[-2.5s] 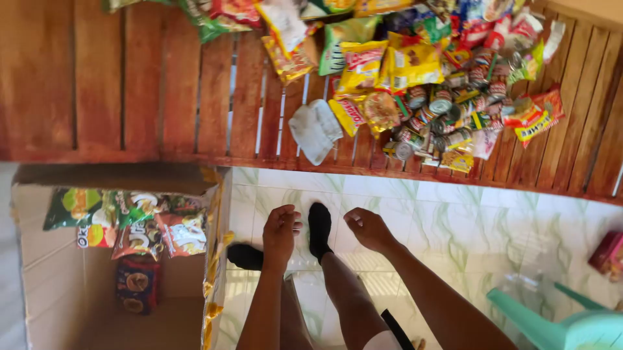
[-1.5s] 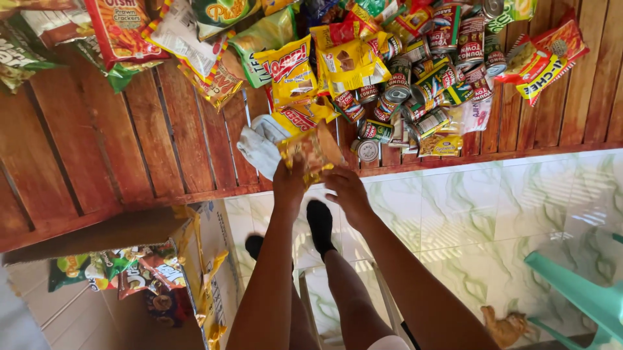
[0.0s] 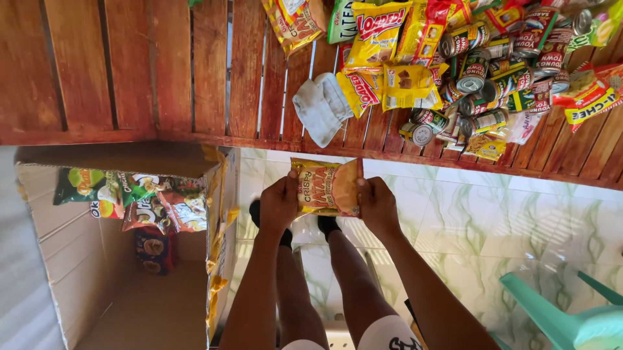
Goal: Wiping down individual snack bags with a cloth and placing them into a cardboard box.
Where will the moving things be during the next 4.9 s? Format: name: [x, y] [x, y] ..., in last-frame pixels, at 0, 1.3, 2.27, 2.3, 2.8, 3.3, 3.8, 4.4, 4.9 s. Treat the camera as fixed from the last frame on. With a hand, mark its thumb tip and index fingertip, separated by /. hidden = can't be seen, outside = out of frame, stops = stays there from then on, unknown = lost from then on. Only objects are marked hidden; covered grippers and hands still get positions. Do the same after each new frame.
yellow-orange Crispy Patata snack bag: [327, 187] [271, 194] outside outside outside outside outside outside outside
pale grey wiping cloth: [322, 108] [294, 139] outside outside [484, 297] outside outside outside hidden
left hand: [294, 173]/[301, 189] [247, 187]/[260, 178] [312, 300]/[311, 249] [331, 303]/[317, 253] outside/[393, 339] outside [277, 304]/[323, 237] outside/[339, 296] outside/[391, 309]
right hand: [359, 179]/[362, 190] [300, 137]/[298, 114] outside/[288, 302] outside/[301, 296] [467, 235]/[465, 203] outside/[411, 305] outside outside outside

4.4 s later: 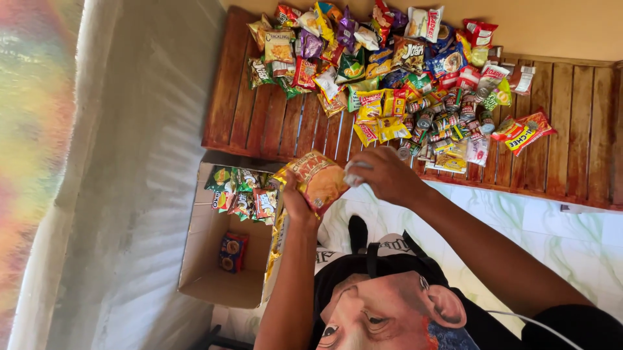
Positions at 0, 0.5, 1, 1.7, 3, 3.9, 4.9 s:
yellow-orange Crispy Patata snack bag: [314, 181] [329, 202] [347, 217] [348, 205] [330, 167] [329, 212] [341, 233]
pale grey wiping cloth: [358, 173] [322, 173] [346, 165] [374, 155] [362, 175] [321, 177] [336, 206]
left hand: [288, 170]/[312, 161] [310, 176]/[328, 167] [349, 207]/[347, 193] [348, 217]/[349, 198] [299, 173]/[275, 167] [329, 211]/[328, 198] [345, 229]/[342, 199]
right hand: [359, 185]/[349, 174] [322, 173]/[312, 154] [321, 181]/[316, 166] [365, 117]/[364, 141] [345, 185]/[349, 158] [326, 167]/[311, 158] [330, 198]/[312, 173]

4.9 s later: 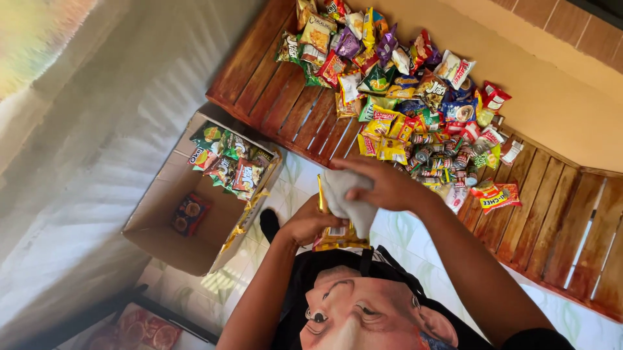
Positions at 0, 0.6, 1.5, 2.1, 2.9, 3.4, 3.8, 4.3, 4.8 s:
yellow-orange Crispy Patata snack bag: [339, 226] [320, 190] [313, 179] [307, 164] [314, 168] [308, 137] [310, 167] stops
pale grey wiping cloth: [349, 197] [340, 189] [349, 179] [342, 191] [360, 177] [317, 159] [331, 126] [337, 177] [327, 159]
left hand: [345, 223]/[350, 195] [307, 169]/[331, 166] [282, 167]/[309, 156] [295, 178]/[298, 164] [290, 168]/[309, 152] [299, 144]/[318, 148] [293, 147]/[313, 149] [289, 146]/[308, 154] [287, 143]/[309, 153]
right hand: [348, 188]/[337, 158] [340, 178]/[331, 161] [343, 200]/[332, 200] [341, 179]/[329, 177] [360, 164]/[356, 163] [317, 172]/[323, 140] [329, 123]/[338, 111] [319, 159]/[322, 155] [319, 151]/[324, 148]

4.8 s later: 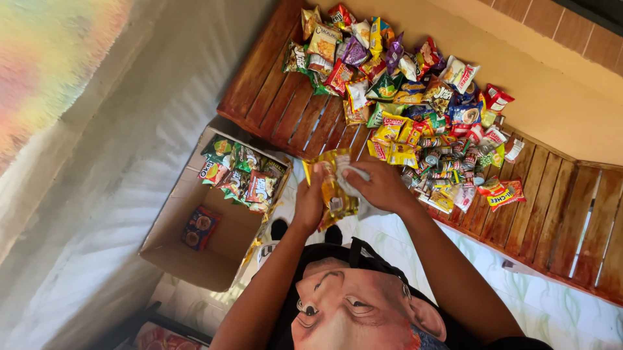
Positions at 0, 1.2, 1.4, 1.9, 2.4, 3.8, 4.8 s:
yellow-orange Crispy Patata snack bag: [333, 187] [345, 219] [345, 219] [339, 205] [308, 182] [314, 201] [312, 201]
pale grey wiping cloth: [354, 179] [334, 177] [340, 177] [369, 157] [331, 195] [313, 189] [331, 186]
left hand: [314, 166]/[334, 173] [353, 211]/[353, 197] [351, 229]/[357, 209] [342, 213]/[346, 197] [287, 173]/[316, 172] [291, 175]/[321, 179] [287, 179]/[311, 180]
right hand: [347, 172]/[350, 168] [331, 184]/[321, 161] [330, 189]/[329, 176] [362, 132]/[359, 151] [316, 227]/[303, 209] [321, 185]/[313, 165] [328, 188]/[322, 175]

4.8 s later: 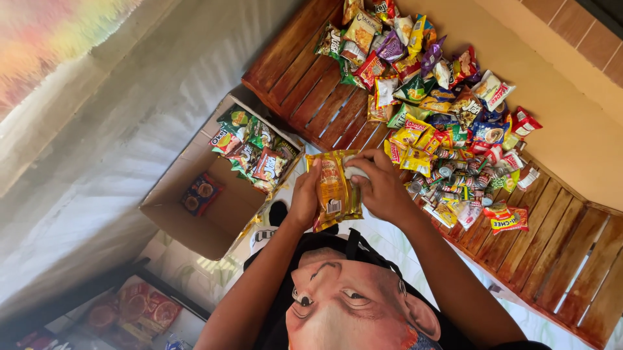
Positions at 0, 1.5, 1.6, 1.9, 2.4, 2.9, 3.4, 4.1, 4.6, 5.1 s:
yellow-orange Crispy Patata snack bag: [334, 188] [330, 178] [327, 173] [329, 175] [348, 210] [342, 177] [348, 166] [330, 157] [361, 208] [350, 224]
pale grey wiping cloth: [356, 177] [366, 207] [369, 208] [373, 213] [357, 182] [379, 160] [377, 157] [338, 186] [360, 165] [362, 192]
left hand: [314, 160]/[336, 167] [318, 159]/[332, 161] [311, 153]/[323, 157] [312, 151]/[328, 154] [349, 205]/[359, 192] [335, 162]/[340, 159] [337, 159]/[329, 145] [310, 150]/[346, 160] [347, 179]/[377, 194] [345, 211]/[358, 209]
right hand: [353, 179]/[350, 164] [357, 180]/[356, 175] [356, 185]/[357, 177] [361, 192]/[364, 181] [347, 170]/[343, 152] [398, 151]/[378, 152] [368, 167]/[381, 152] [340, 193]/[353, 151] [366, 162]/[366, 160] [361, 176]/[363, 175]

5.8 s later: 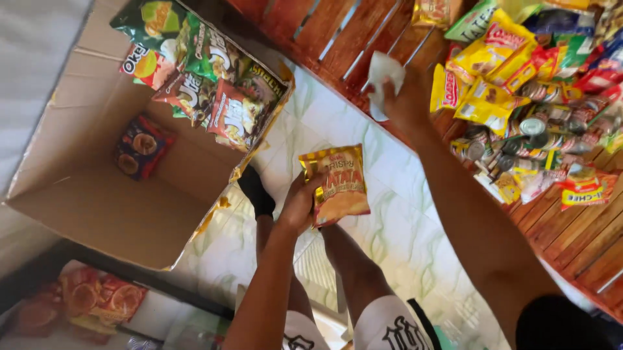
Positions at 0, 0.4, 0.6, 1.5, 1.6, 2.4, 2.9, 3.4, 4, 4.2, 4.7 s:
yellow-orange Crispy Patata snack bag: [337, 185] [300, 163] [248, 152] [249, 114] [255, 105] [260, 80] [280, 87] stops
pale grey wiping cloth: [384, 84] [399, 91] stops
yellow-orange Crispy Patata snack bag: [433, 12] [433, 12] [433, 12] [433, 12] [433, 12] [433, 12] [433, 12] [433, 12] [457, 13] [431, 36] [382, 118]
left hand: [322, 172]/[328, 166] [278, 177]/[280, 162] [218, 170]/[223, 165] [231, 128]/[231, 126] [243, 120]/[246, 123] [248, 136]/[237, 141] [242, 156]/[246, 168] [373, 104]/[375, 101] [445, 24]/[442, 24] [405, 51]/[404, 52] [352, 103]/[353, 111]
right hand: [386, 77]/[400, 71] [295, 138]/[303, 141] [252, 119]/[257, 126] [249, 97]/[256, 73] [231, 122]/[235, 86] [254, 111]/[252, 87] [297, 131]/[302, 108] [440, 64]/[432, 69] [456, 45]/[470, 24] [448, 62]/[448, 55] [410, 120]/[405, 123]

